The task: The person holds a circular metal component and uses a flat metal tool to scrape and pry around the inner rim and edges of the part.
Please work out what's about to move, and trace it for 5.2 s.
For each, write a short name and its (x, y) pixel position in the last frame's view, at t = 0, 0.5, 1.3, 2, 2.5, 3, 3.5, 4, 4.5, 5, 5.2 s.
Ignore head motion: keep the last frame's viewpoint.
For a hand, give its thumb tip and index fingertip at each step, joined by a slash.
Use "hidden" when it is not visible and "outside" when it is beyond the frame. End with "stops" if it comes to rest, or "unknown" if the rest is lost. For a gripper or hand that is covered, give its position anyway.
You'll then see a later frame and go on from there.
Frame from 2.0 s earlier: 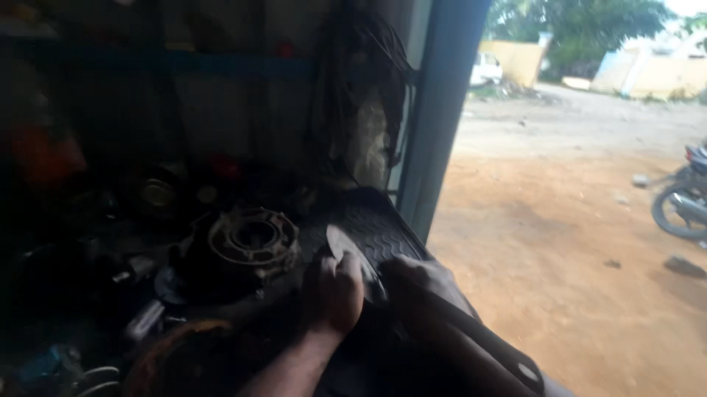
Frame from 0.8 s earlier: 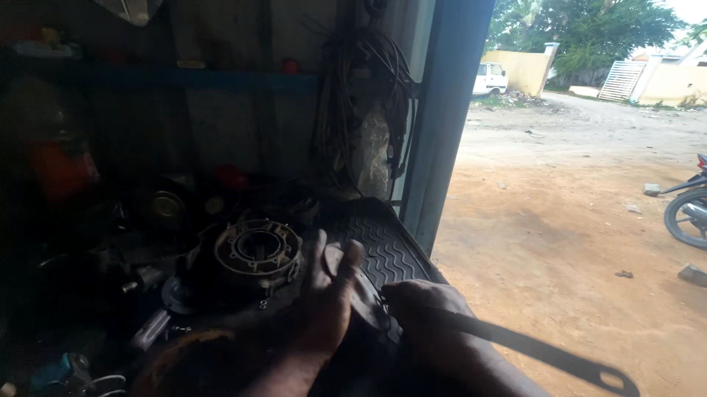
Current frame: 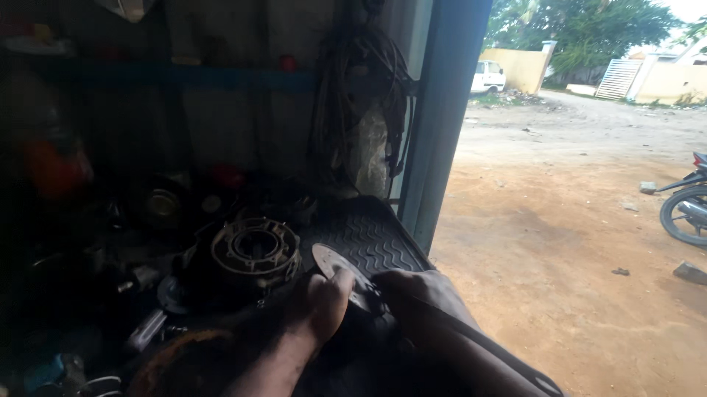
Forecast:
round metal clutch disc: (346, 276) (342, 275) (335, 284) (346, 280) (352, 259) (339, 262) (339, 268) (335, 264) (346, 259) (343, 259) (342, 264)
long flat metal blade: (470, 334) hidden hidden (450, 337) (441, 319) (433, 302) (427, 287) (436, 310) (447, 313) (458, 316) (430, 262)
left hand: (345, 275)/(349, 286) (339, 266)/(347, 282) (330, 276)/(346, 291) (339, 244)/(340, 260) (366, 286)/(367, 296) (355, 275)/(358, 291) (351, 271)/(362, 283) (361, 272)/(347, 299) (358, 269)/(359, 285) (347, 265)/(355, 278) (346, 270)/(354, 279)
right hand: (390, 291)/(373, 286) (388, 303)/(370, 292) (372, 295)/(360, 290) (383, 304)/(379, 290) (374, 281)/(372, 281) (377, 283)/(364, 270) (374, 278)/(366, 270) (374, 302)/(364, 273) (383, 286)/(381, 293) (384, 289)/(377, 288) (374, 271)/(371, 270)

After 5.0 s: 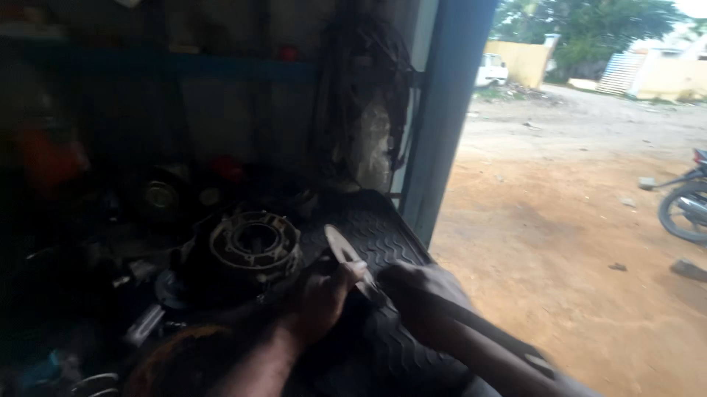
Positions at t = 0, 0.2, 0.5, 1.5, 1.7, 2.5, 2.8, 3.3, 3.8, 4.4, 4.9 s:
round metal clutch disc: (349, 258) (348, 263) (357, 258) (340, 261) (345, 268) (347, 272) (353, 278) (367, 266) (352, 272) (375, 288) (378, 287)
long flat metal blade: (464, 318) (436, 263) (445, 297) (447, 302) (464, 293) (478, 295) (418, 271) (547, 298) (483, 294) (542, 313) (548, 284)
left hand: (354, 264)/(360, 278) (352, 269)/(359, 278) (360, 270)/(365, 273) (367, 261)/(356, 278) (349, 271)/(342, 284) (334, 237)/(340, 274) (337, 253)/(348, 257) (346, 265)/(353, 270) (349, 253)/(359, 254) (366, 275)/(371, 261) (364, 269)/(367, 260)
right hand: (390, 289)/(383, 288) (379, 270)/(377, 270) (391, 280)/(390, 284) (374, 293)/(376, 281) (378, 282)/(379, 289) (377, 286)/(373, 285) (373, 274)/(373, 277) (418, 285)/(409, 274) (391, 282)/(392, 268) (425, 274)/(420, 261) (431, 270)/(427, 268)

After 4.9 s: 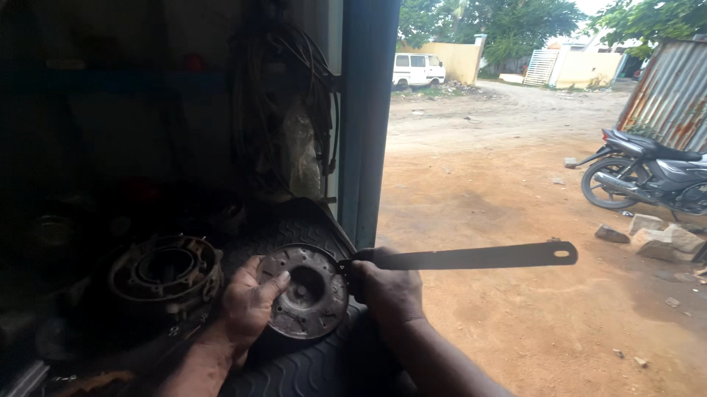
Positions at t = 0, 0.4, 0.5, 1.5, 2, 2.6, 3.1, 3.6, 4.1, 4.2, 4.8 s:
round metal clutch disc: (303, 290) (309, 288) (309, 288) (306, 290) (307, 288) (305, 290) (304, 290) (309, 291) (314, 288) (312, 291) (320, 283)
long flat metal blade: (462, 259) (439, 243) (438, 242) (409, 250) (410, 250) (408, 246) (404, 244) (408, 250) (417, 245) (401, 245) (427, 263)
left hand: (283, 274)/(289, 263) (275, 262)/(289, 260) (278, 263)/(293, 261) (275, 263)/(295, 265) (273, 260)/(290, 263) (274, 263)/(293, 264) (275, 265)/(293, 264) (278, 265)/(297, 266) (278, 258)/(292, 259) (281, 255)/(292, 255) (300, 271)/(293, 258)
right hand: (351, 264)/(348, 262) (341, 270)/(339, 268) (338, 273)/(338, 267) (321, 303)/(316, 296) (315, 303)/(309, 298) (308, 292)/(296, 288) (302, 288)/(297, 282) (303, 317)/(299, 311) (310, 308)/(309, 297) (302, 305)/(300, 302) (315, 307)/(317, 295)

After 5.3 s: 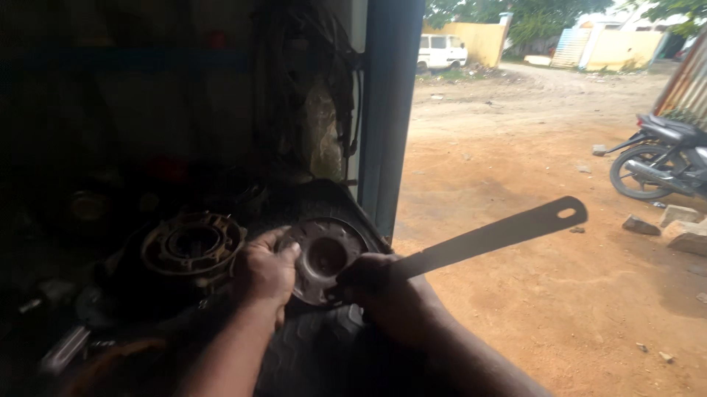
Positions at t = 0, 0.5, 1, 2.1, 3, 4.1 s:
round metal clutch disc: (325, 260) (330, 254) (334, 273) (336, 269) (333, 265) (345, 269)
long flat metal blade: (458, 248) (456, 238) (336, 253) (187, 241) stops
small dark scraper: hidden hidden hidden (314, 185) (343, 297) (343, 302)
left hand: (300, 245)/(300, 231) (303, 243)/(304, 228) (318, 256)/(302, 240) (305, 241)/(312, 235) (299, 233)/(310, 230) (316, 236)/(320, 253)
right hand: (344, 288)/(339, 281) (349, 296)/(327, 283) (322, 233)/(315, 225) (298, 229)/(300, 217) (355, 286)/(350, 283) (375, 308)/(357, 304)

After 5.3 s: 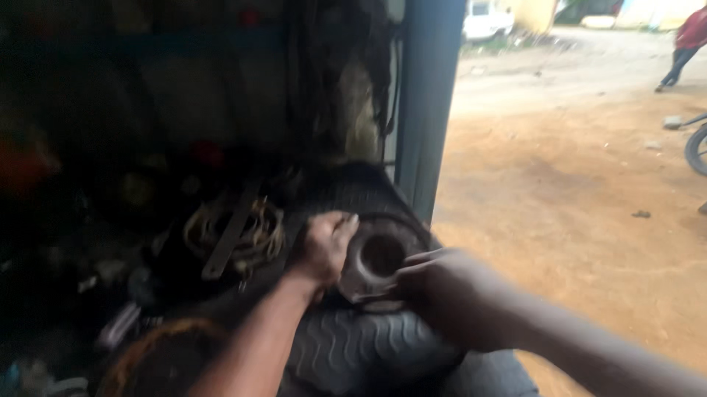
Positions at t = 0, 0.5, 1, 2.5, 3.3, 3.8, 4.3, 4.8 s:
round metal clutch disc: (382, 259) (377, 272) (376, 276) (366, 281) (372, 274) (366, 275) (367, 277) (354, 284)
small dark scraper: (376, 296) (404, 313) (385, 320) (372, 329) (361, 319) (331, 315) (367, 326) (360, 333)
left hand: (356, 224)/(359, 238) (355, 229)/(362, 239) (355, 238)/(360, 246) (357, 238)/(354, 241) (354, 236)/(352, 240) (348, 235)/(347, 241) (346, 235)/(344, 239) (350, 241)/(350, 240)
right hand: (414, 309)/(403, 304) (424, 312)/(410, 307) (425, 311)/(400, 312) (391, 336)/(370, 333) (365, 325)/(348, 319) (362, 315)/(362, 319) (368, 334)/(351, 332) (381, 342)/(357, 335)

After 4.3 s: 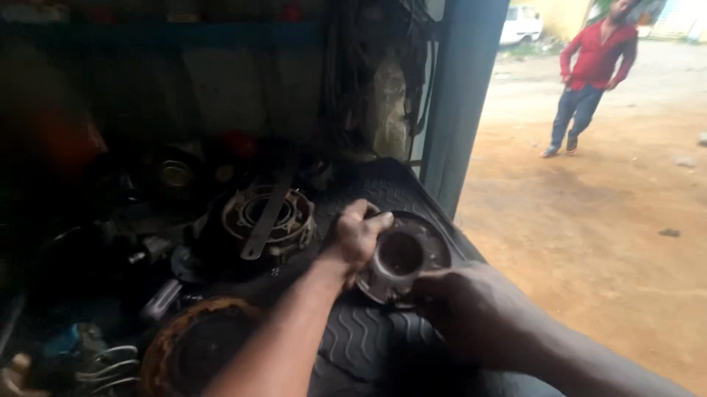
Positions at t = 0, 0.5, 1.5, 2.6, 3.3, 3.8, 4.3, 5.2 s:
round metal clutch disc: (401, 256) (389, 261) (397, 256) (395, 243) (385, 253) (384, 249) (388, 254) (398, 249)
small dark scraper: (404, 300) (399, 305) (374, 295) (364, 276) (354, 288) (361, 288) (363, 290) (384, 296)
left hand: (383, 213)/(380, 217) (389, 218)/(388, 217) (381, 216)/(383, 222) (377, 211)/(377, 214) (381, 218)/(384, 217) (374, 217)/(377, 212) (375, 221)/(377, 218) (389, 217)/(397, 214)
right hand: (404, 307)/(388, 304) (419, 316)/(396, 307) (401, 308)/(381, 303) (389, 294)/(365, 282) (377, 303)/(367, 298) (392, 304)/(366, 297) (385, 310)/(367, 297) (406, 310)/(396, 300)

